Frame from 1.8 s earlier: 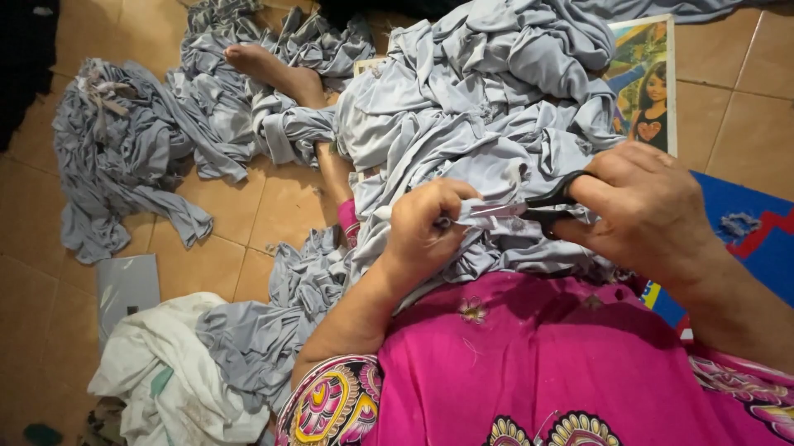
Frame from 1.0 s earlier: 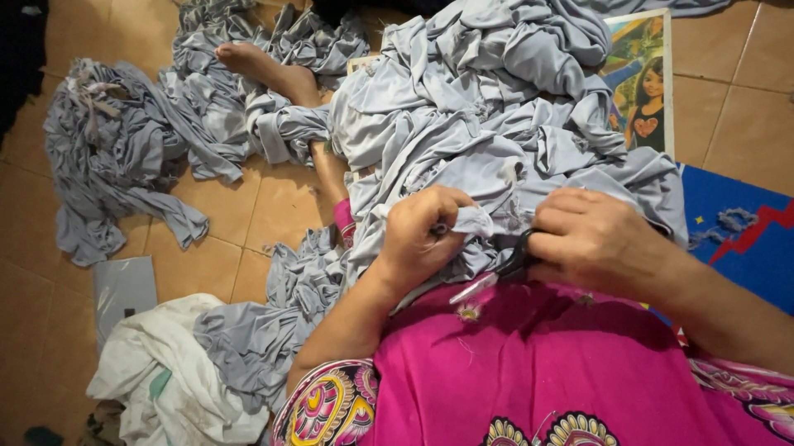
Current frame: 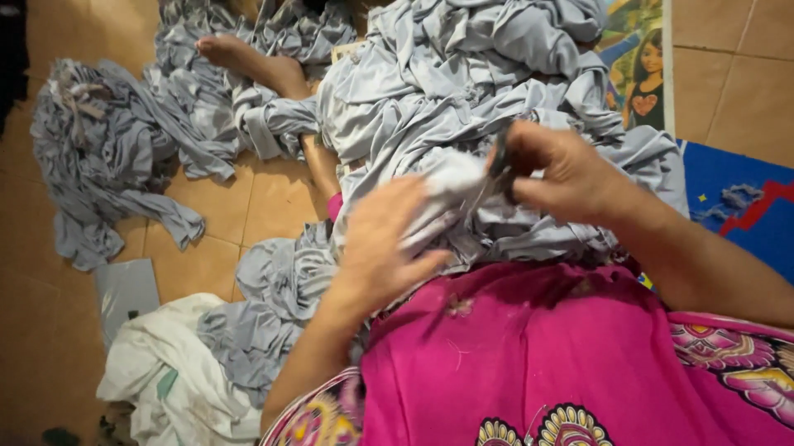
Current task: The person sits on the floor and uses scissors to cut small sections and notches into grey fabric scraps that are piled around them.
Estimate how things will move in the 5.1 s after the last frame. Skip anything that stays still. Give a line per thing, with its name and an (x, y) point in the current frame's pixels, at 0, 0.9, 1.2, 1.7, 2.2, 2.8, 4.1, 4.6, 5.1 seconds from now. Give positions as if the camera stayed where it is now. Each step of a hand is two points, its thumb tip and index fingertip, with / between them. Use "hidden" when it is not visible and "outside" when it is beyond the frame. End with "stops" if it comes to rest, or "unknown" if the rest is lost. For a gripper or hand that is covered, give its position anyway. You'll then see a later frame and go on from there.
black-handled scissors: (498, 173) (550, 160) (599, 136) (545, 167) (544, 164) (553, 166) (512, 185) (514, 189) (510, 197)
grey fabric scrap: (449, 188) (494, 192) (486, 192) (508, 200) (488, 190) (479, 204) (466, 191) (472, 192) (455, 192)
left hand: (453, 257)/(429, 191) (483, 194)/(480, 199) (475, 199)/(471, 203) (517, 230)/(491, 228) (472, 198)/(467, 189) (479, 205)/(467, 196) (466, 193)/(464, 191) (462, 198)/(465, 193) (448, 192)/(446, 184)
right hand: (504, 190)/(491, 164) (524, 177)/(536, 141) (552, 152)/(574, 122) (513, 187)/(522, 154) (507, 185)/(517, 154) (511, 188)/(525, 149) (532, 198)/(557, 186) (528, 204)/(554, 188) (541, 210)/(566, 196)

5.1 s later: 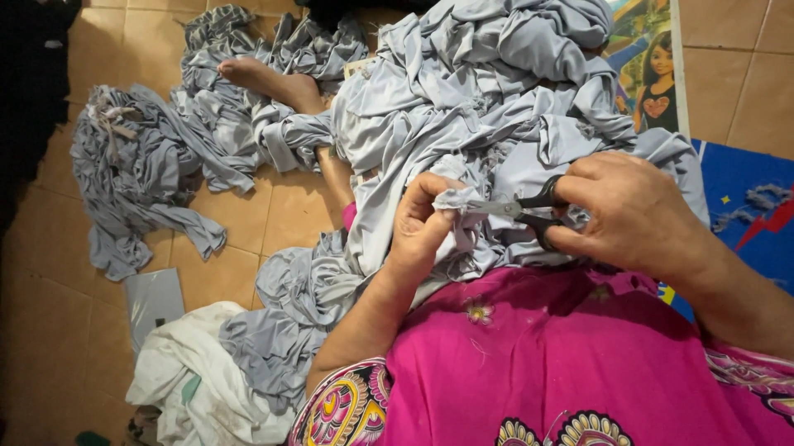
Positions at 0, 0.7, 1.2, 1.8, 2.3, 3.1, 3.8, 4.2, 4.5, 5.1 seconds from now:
black-handled scissors: (519, 211) (553, 188) (543, 217) (534, 189) (520, 211) (550, 181) (522, 209) (522, 217) (554, 196) (553, 189)
grey fabric scrap: (462, 208) (498, 239) (487, 230) (497, 226) (472, 214) (502, 232) (467, 219) (473, 221) (347, 278) (362, 324)
left hand: (454, 209)/(452, 200) (498, 241)/(503, 232) (484, 235)/(490, 220) (481, 225)/(491, 228) (460, 210)/(468, 205) (478, 221)/(492, 229) (451, 204)/(466, 199) (460, 209)/(474, 209) (305, 264)/(319, 241) (391, 211)/(371, 186)
right hand: (550, 224)/(575, 209) (527, 208)/(530, 181) (511, 235)/(508, 205) (515, 213)/(517, 180) (548, 224)/(573, 217) (549, 193)/(542, 163) (550, 227)/(578, 218) (545, 235)/(570, 221) (567, 213)/(574, 205) (553, 212)/(572, 206)

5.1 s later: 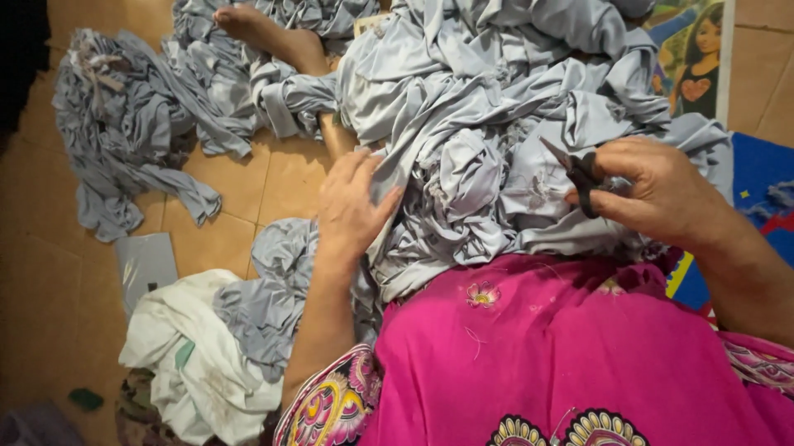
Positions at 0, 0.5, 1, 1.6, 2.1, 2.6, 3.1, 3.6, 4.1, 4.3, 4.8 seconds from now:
black-handled scissors: (576, 172) (588, 172) (590, 170) (640, 126) (539, 204) (550, 193) (565, 177) (546, 213) (519, 188) (519, 186) (531, 189)
grey fabric scrap: (409, 142) (435, 143) (430, 113) (454, 163) (502, 212) (500, 204) (496, 193) (493, 201) (462, 175) (465, 177) (466, 180)
left hand: (401, 186)/(380, 158) (399, 188)/(396, 194) (435, 104)/(417, 90) (440, 156)/(449, 148) (491, 208)/(496, 200) (503, 209)/(497, 199) (483, 201)/(483, 194) (508, 207)/(499, 197) (463, 176)/(454, 168) (463, 181)/(454, 175) (459, 184)/(458, 174)
right hand: (573, 197)/(594, 191) (582, 197)/(590, 191) (591, 191)/(604, 193) (603, 160)/(602, 147) (506, 202)/(514, 176) (511, 197)/(525, 167) (516, 194)/(530, 163) (506, 199)/(521, 177) (543, 209)/(565, 194) (543, 206)/(568, 188) (553, 209)/(578, 196)

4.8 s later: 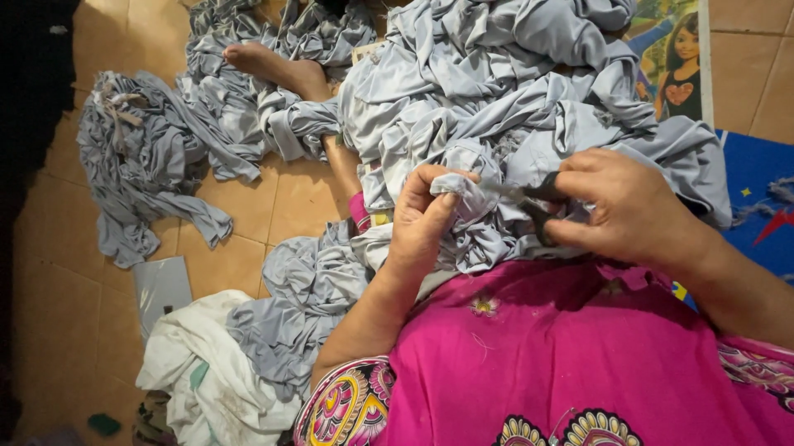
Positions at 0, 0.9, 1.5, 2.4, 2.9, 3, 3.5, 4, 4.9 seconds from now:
black-handled scissors: (525, 198) (521, 205) (532, 203) (584, 161) (551, 211) (524, 213) (547, 212) (559, 191) (529, 209)
grey fabric scrap: (459, 192) (463, 195) (465, 192) (485, 210) (471, 200) (469, 198) (496, 218) (504, 222) (467, 203)
left hand: (453, 196)/(452, 186) (449, 196)/(452, 191) (456, 194)/(455, 188) (485, 214)/(485, 205) (457, 199)/(456, 198) (457, 196)/(455, 195) (492, 209)/(491, 187) (487, 226)/(492, 223) (451, 205)/(454, 197)
right hand: (548, 216)/(572, 202) (548, 224)/(571, 203) (558, 219)/(580, 203) (557, 194)/(556, 188) (538, 224)/(536, 210) (539, 235)/(550, 213) (521, 234)/(519, 200) (522, 205)/(525, 174) (555, 228)/(579, 214)

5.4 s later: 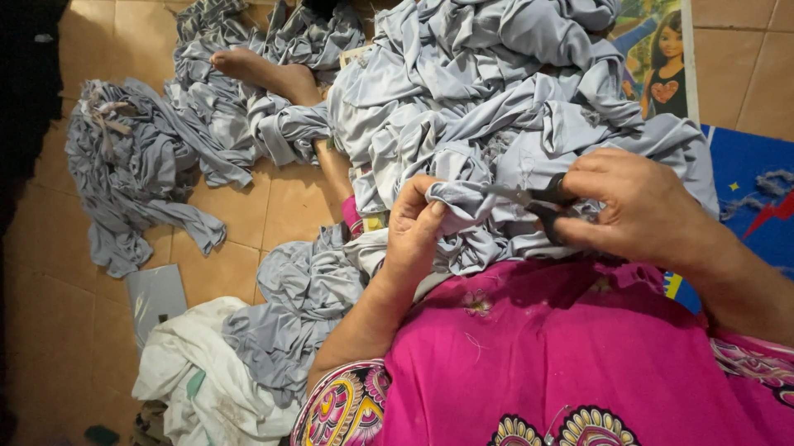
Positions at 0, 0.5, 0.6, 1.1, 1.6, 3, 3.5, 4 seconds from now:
black-handled scissors: (533, 202) (537, 199) (527, 204) (546, 183) (522, 201) hidden hidden outside
grey fabric scrap: (459, 201) (470, 207) (471, 203) (260, 254) (286, 289) stops
large grey fabric scrap: hidden hidden hidden hidden hidden (582, 100) (387, 6) (563, 126)
left hand: (442, 203)/(444, 194) (455, 210)/(456, 206) (456, 209)/(456, 202) (214, 269)/(196, 264) (420, 247)/(416, 243) (463, 212)/(457, 146) (113, 68)/(108, 44) (467, 248)/(469, 238)
right hand: (554, 218)/(569, 203) (555, 213)/(577, 202) (552, 217)/(576, 204) (547, 203)/(565, 196) (529, 218)/(548, 210) unknown

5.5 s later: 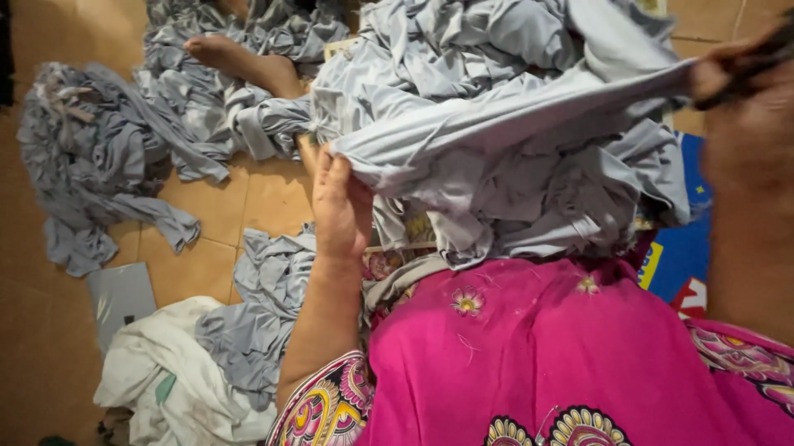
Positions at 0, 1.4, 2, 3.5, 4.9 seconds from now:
black-handled scissors: (744, 74) (566, 150) (553, 146) (497, 222) (528, 174)
large grey fabric scrap: (509, 130) (480, 177) (473, 191) (464, 172) (456, 175)
left hand: (350, 159)/(350, 142) (460, 205)/(446, 182) (439, 201)/(436, 215) (458, 185)/(453, 210) (449, 186)/(463, 175)
right hand: (717, 61)/(724, 58) (510, 167)/(525, 139) (504, 169)/(515, 140) (489, 203)/(499, 185) (547, 189)/(581, 166)

